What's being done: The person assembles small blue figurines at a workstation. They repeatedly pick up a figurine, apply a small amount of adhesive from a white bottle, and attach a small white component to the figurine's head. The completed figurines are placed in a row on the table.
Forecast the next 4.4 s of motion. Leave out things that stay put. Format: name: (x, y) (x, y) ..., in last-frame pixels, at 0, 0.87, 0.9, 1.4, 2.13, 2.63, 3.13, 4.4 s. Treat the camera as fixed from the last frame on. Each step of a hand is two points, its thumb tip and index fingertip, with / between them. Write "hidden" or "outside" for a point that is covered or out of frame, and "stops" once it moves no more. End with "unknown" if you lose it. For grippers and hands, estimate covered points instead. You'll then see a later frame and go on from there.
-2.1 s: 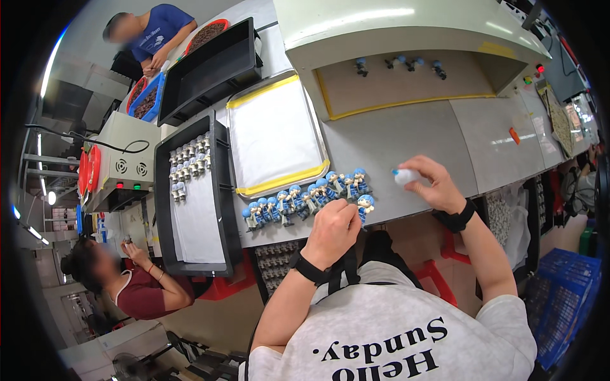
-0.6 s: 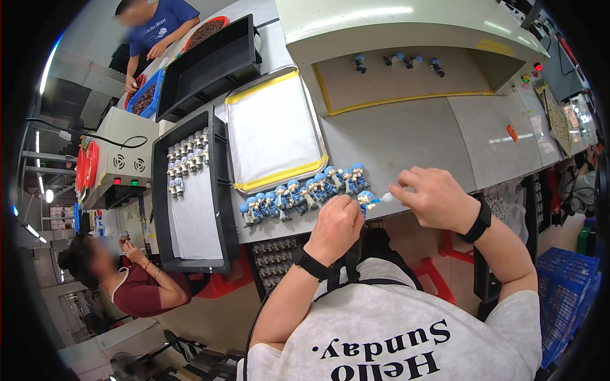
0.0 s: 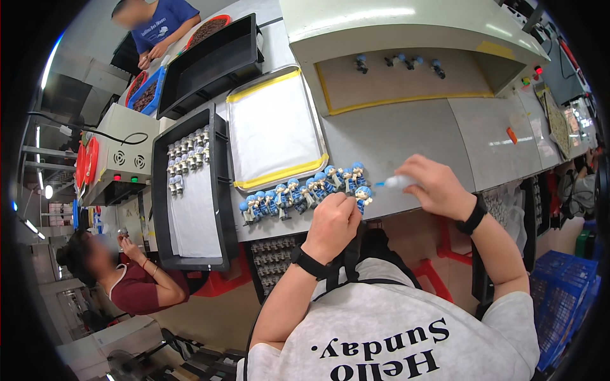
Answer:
white glue bottle with blue tip: (397, 182) (434, 141) stops
blue-haired figurine: (362, 197) (366, 188) (366, 187) (368, 196) (373, 197) (376, 197) stops
left hand: (356, 207)/(355, 206) (358, 199)/(360, 193) (358, 199)/(360, 192) (365, 212)/(365, 200) (371, 215)/(371, 202) stops
right hand: (412, 188)/(407, 172) (385, 200)/(388, 193) (379, 205)/(381, 196) (378, 215)/(374, 204) (378, 215)/(379, 204) (383, 215)/(382, 205) stops

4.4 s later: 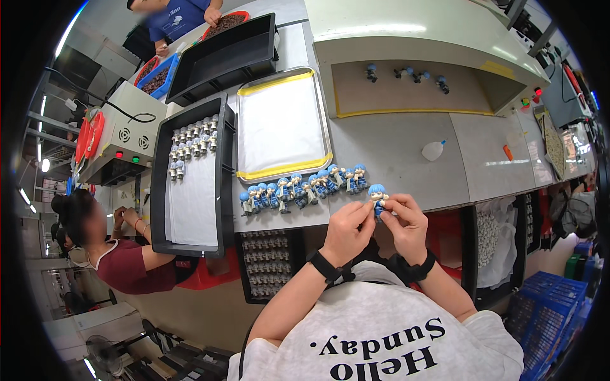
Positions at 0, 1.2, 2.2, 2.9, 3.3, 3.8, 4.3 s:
white glue bottle with blue tip: (433, 150) (433, 150) (433, 150) (433, 150) (433, 150) (431, 147) (392, 192)
blue-haired figurine: (372, 72) (372, 72) (369, 163) (366, 194) stops
left hand: (371, 214)/(374, 202) (343, 194)/(341, 172) (367, 180)/(363, 168) (356, 200)/(357, 193) (354, 201)/(355, 195) (355, 202)/(357, 196) (355, 204)/(355, 200)
right hand: (383, 213)/(382, 204) (374, 125)/(376, 115) (377, 183)/(377, 167) (367, 209)/(371, 189) (411, 176)/(435, 168) (421, 153)/(426, 144) (399, 203)/(391, 186)

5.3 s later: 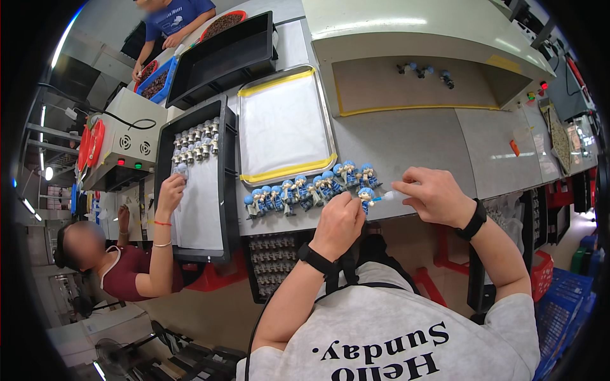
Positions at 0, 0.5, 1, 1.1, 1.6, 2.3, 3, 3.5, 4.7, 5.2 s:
white glue bottle with blue tip: (394, 196) (394, 197) (404, 178) (421, 157) (446, 138) stops
blue-haired figurine: (366, 199) (367, 200) (364, 197) (362, 195) (364, 185) (368, 185) (375, 193) (377, 194) (377, 196) (359, 194)
left hand: (360, 207)/(360, 206) (362, 207)/(360, 208) (357, 205)/(357, 202) (356, 203)/(354, 203) (354, 196)/(355, 190) (361, 201)/(361, 190) (370, 213)/(371, 197) (371, 215)/(373, 198) (373, 218)/(376, 201) (357, 216)/(355, 197)
right hand: (409, 202)/(400, 189) (412, 203)/(402, 193) (413, 185)/(410, 172) (421, 164)/(423, 150) (443, 143)/(454, 135) (368, 202)/(371, 195) (379, 204)/(383, 201) (381, 204)/(384, 201) (382, 207)/(384, 203) (362, 203)/(363, 199)

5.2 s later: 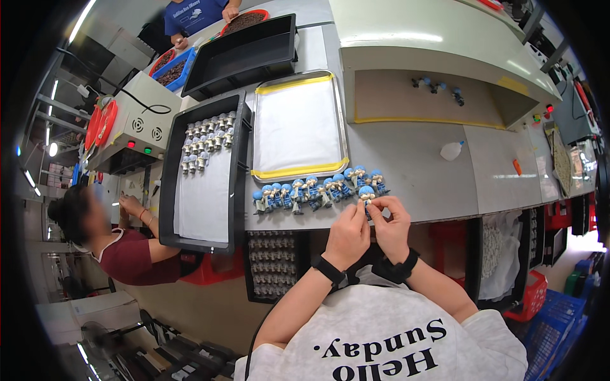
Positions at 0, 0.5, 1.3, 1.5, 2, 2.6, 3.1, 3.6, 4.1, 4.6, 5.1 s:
white glue bottle with blue tip: (451, 150) (451, 150) (451, 150) (451, 150) (451, 150) (451, 150) (451, 150) (437, 157) (404, 201) stops
blue-haired figurine: (367, 198) (348, 180) hidden hidden hidden hidden hidden hidden hidden hidden hidden
blue-haired figurine: (438, 88) (438, 88) (443, 121) (444, 130) (446, 155) (380, 202) (381, 205) (377, 205) stops
left hand: (364, 219)/(363, 200) (344, 195)/(340, 179) (382, 173)/(380, 158) (378, 173)/(376, 159) (437, 171)/(433, 157) (373, 210)/(375, 203) (371, 209)/(373, 205) (369, 210)/(369, 209) (368, 212)/(364, 215) stops
right hand: (369, 207)/(371, 203) (360, 196)/(360, 181) (432, 100)/(432, 88) (434, 96)/(437, 89) (454, 160)/(450, 149) (383, 211)/(386, 193) (443, 161)/(467, 157) (429, 165)/(433, 153) (410, 212)/(404, 197) (411, 211)/(407, 197) (417, 209)/(411, 199)

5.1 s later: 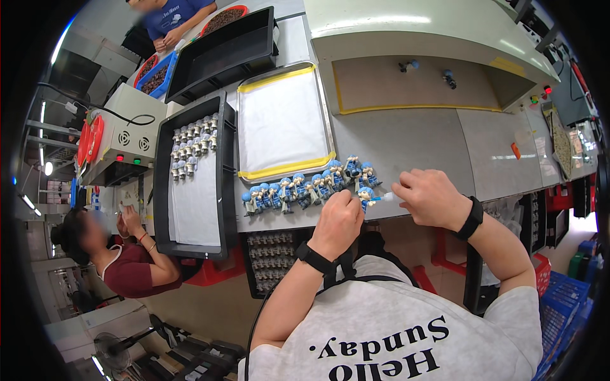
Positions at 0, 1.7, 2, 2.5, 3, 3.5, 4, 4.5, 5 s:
white glue bottle with blue tip: (391, 197) (430, 146) stops
blue-haired figurine: (365, 198) (366, 186) (364, 191) (367, 195) (369, 196) (369, 197) (367, 199) (362, 199) (354, 202)
left hand: (360, 207)/(354, 211) (361, 198)/(362, 189) (364, 205)/(361, 194) (365, 211)/(366, 199) (364, 213)/(367, 200) (363, 214)/(367, 202) (361, 215)/(366, 206) (357, 215)/(361, 207) (349, 216)/(351, 213)
right hand: (409, 203)/(403, 193) (371, 206)/(373, 195) (374, 205)/(374, 197) (372, 212)/(375, 202) (374, 211)/(376, 202) (374, 211)/(376, 204) (373, 213)/(375, 205) (368, 213)/(369, 206) (360, 214)/(360, 207)

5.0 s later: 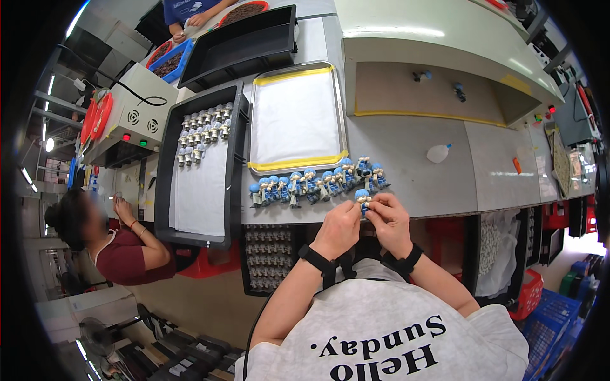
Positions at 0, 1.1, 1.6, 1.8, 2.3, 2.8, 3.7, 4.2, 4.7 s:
white glue bottle with blue tip: (437, 153) (437, 153) (437, 153) (437, 153) (437, 153) (437, 153) (437, 153) (431, 157) (398, 202)
blue-haired figurine: (422, 76) (422, 76) (454, 90) (463, 95) (392, 185) (356, 200) (368, 210) stops
left hand: (358, 214)/(359, 211) (319, 188)/(314, 181) (311, 201)/(303, 191) (329, 198)/(325, 188) (384, 205)/(384, 194) (354, 212)/(355, 203) (358, 215)/(359, 212) stops
right hand: (368, 213)/(369, 206) (449, 129)/(448, 121) (433, 87)/(435, 82) (466, 104)/(468, 99) (401, 197)/(401, 191) (364, 212)/(369, 195) (420, 179)/(443, 172) (426, 164)/(429, 151) (406, 213)/(397, 195)

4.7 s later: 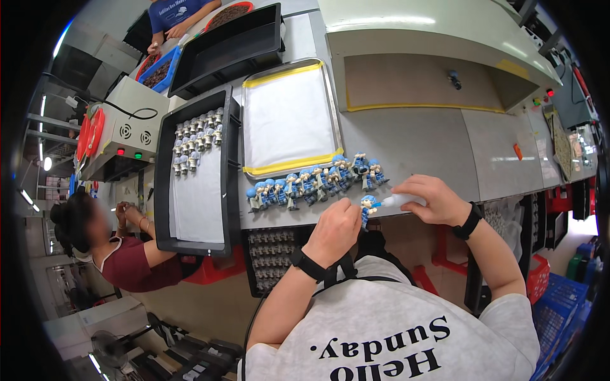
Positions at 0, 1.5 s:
right hand: (406, 209)/(396, 192) (408, 217)/(399, 205)

